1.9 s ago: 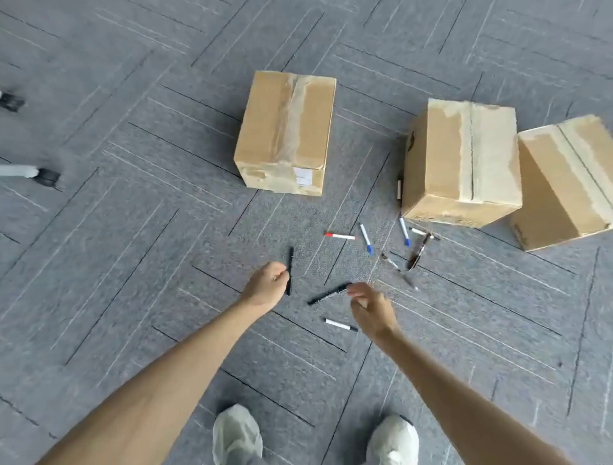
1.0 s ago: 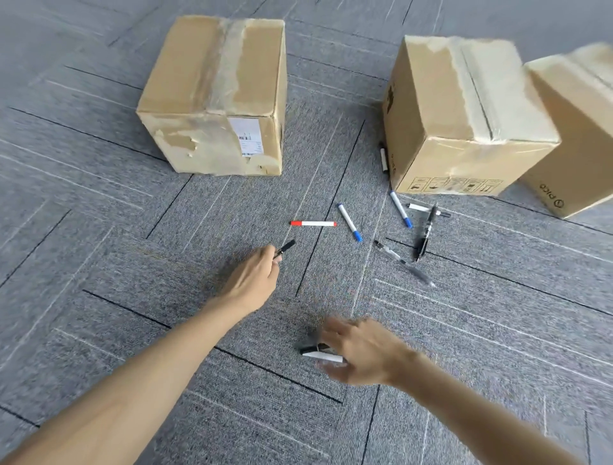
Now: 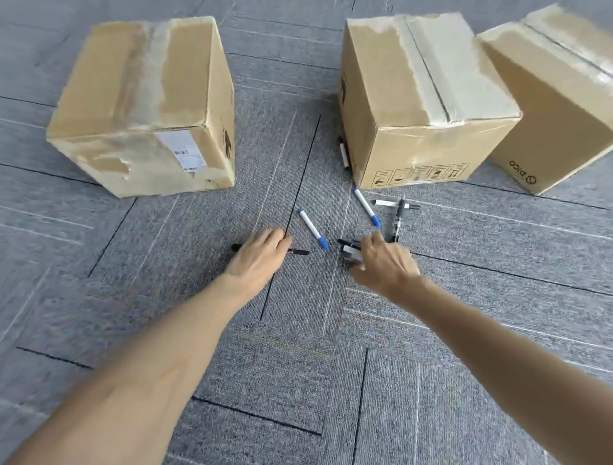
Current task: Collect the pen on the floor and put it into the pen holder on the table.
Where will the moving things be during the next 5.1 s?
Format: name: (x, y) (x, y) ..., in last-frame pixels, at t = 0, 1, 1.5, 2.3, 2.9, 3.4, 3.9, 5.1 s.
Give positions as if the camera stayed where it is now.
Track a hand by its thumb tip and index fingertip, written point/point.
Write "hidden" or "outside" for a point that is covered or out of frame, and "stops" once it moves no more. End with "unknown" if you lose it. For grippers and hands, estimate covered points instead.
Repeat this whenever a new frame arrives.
small bunch of pens and markers: (273, 250) (310, 235) (311, 165) (319, 153) (289, 224) (254, 251) hidden hidden
large bunch of pens and markers: (358, 252) (405, 226) (399, 204) (408, 211) (373, 201) (359, 217) hidden hidden
left hand: (258, 257)/(289, 227) (297, 226)/(307, 218) (318, 165)/(307, 171) (331, 154)/(322, 165) (305, 205)/(310, 216) (276, 213)/(270, 235) unknown
right hand: (359, 259)/(364, 239) (401, 232)/(409, 232) (402, 205)/(390, 192) (401, 213)/(392, 194) (366, 208)/(369, 197) (319, 182)/(330, 204) unknown

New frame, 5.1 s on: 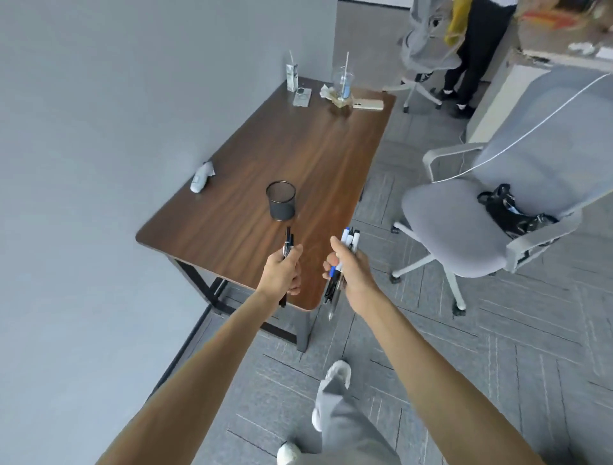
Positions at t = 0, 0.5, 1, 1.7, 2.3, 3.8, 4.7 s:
small bunch of pens and markers: (286, 266) (259, 192) (270, 178) (281, 194) (280, 206) stops
large bunch of pens and markers: (340, 268) (318, 179) (309, 168) (311, 171) (303, 168) (279, 188) (278, 189)
left hand: (300, 248)/(289, 264) (266, 164)/(267, 181) (275, 151)/(272, 166) (283, 165)/(278, 174) (260, 167)/(265, 167) (243, 177)/(252, 179) (246, 179)/(254, 180)
right hand: (328, 240)/(336, 254) (314, 157)/(310, 170) (309, 148)/(304, 158) (311, 153)/(307, 161) (305, 149)/(301, 161) (278, 167)/(278, 175) (276, 175)/(285, 183)

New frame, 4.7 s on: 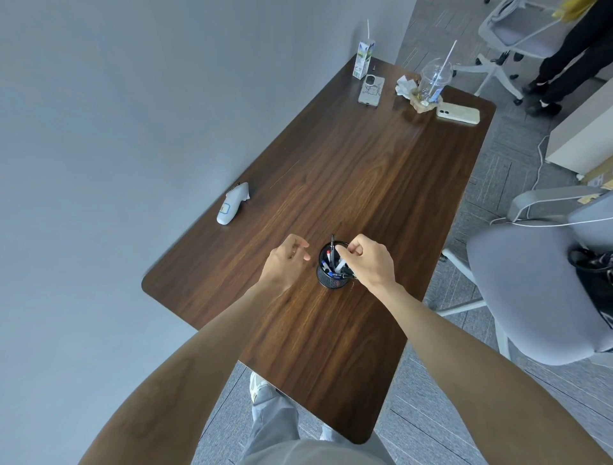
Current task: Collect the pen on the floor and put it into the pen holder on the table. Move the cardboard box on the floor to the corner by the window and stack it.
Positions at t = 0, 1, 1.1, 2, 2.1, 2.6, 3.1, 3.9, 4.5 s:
left hand: (298, 249)/(308, 249) (334, 243)/(346, 241) (348, 247)/(359, 245) outside outside outside outside outside outside
right hand: (340, 245)/(350, 255) (388, 236)/(379, 240) (405, 244)/(395, 244) outside outside outside outside outside outside

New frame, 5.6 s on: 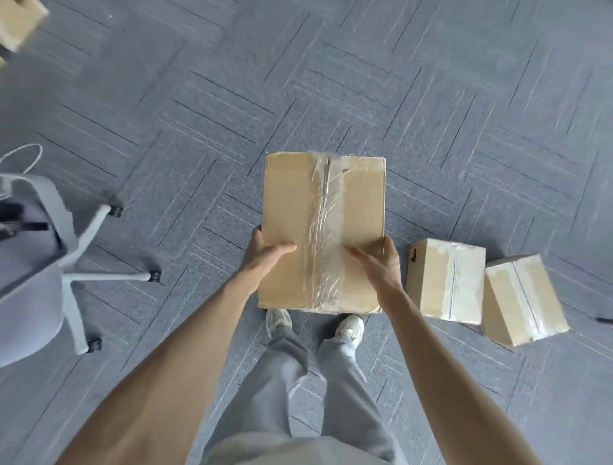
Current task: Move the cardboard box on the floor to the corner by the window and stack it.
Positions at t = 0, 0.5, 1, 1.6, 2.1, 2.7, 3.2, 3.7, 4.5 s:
cardboard box with clear tape and white label: (323, 232) (290, 267) outside outside outside outside outside outside outside
left hand: (297, 246)/(271, 233) (255, 320)/(215, 303) outside outside unknown
right hand: (350, 255)/(368, 242) (340, 291)/(359, 264) outside outside outside unknown

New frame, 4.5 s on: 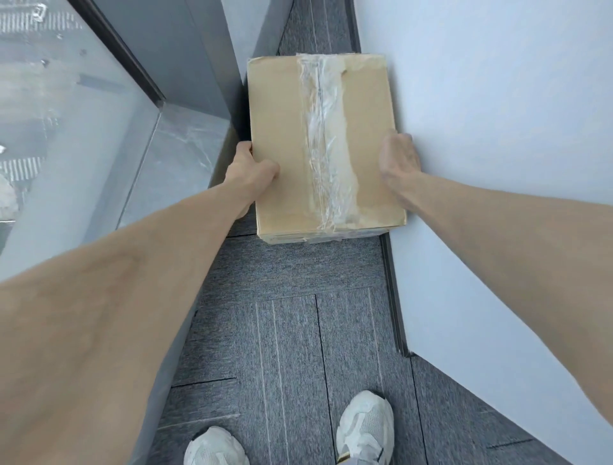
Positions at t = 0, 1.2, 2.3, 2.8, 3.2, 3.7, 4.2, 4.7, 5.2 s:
cardboard box with clear tape and white label: (325, 148) (325, 133) (334, 148) stops
left hand: (275, 170)/(257, 146) (285, 179)/(266, 152) unknown
right hand: (394, 137)/(390, 147) (395, 155)/(391, 162) unknown

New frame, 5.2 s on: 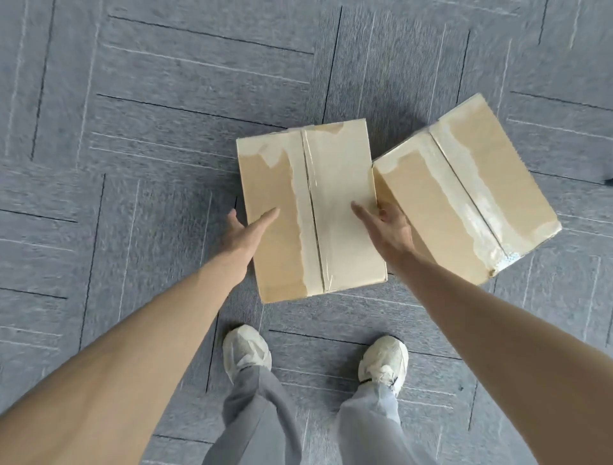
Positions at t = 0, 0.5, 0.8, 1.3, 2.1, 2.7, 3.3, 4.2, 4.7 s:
cardboard box with wide pale tape: (312, 211) (275, 226) (9, 129) hidden hidden hidden hidden hidden outside
left hand: (281, 204)/(236, 208) (205, 251)/(176, 254) unknown
right hand: (352, 201)/(368, 201) (325, 216)/(365, 209) unknown

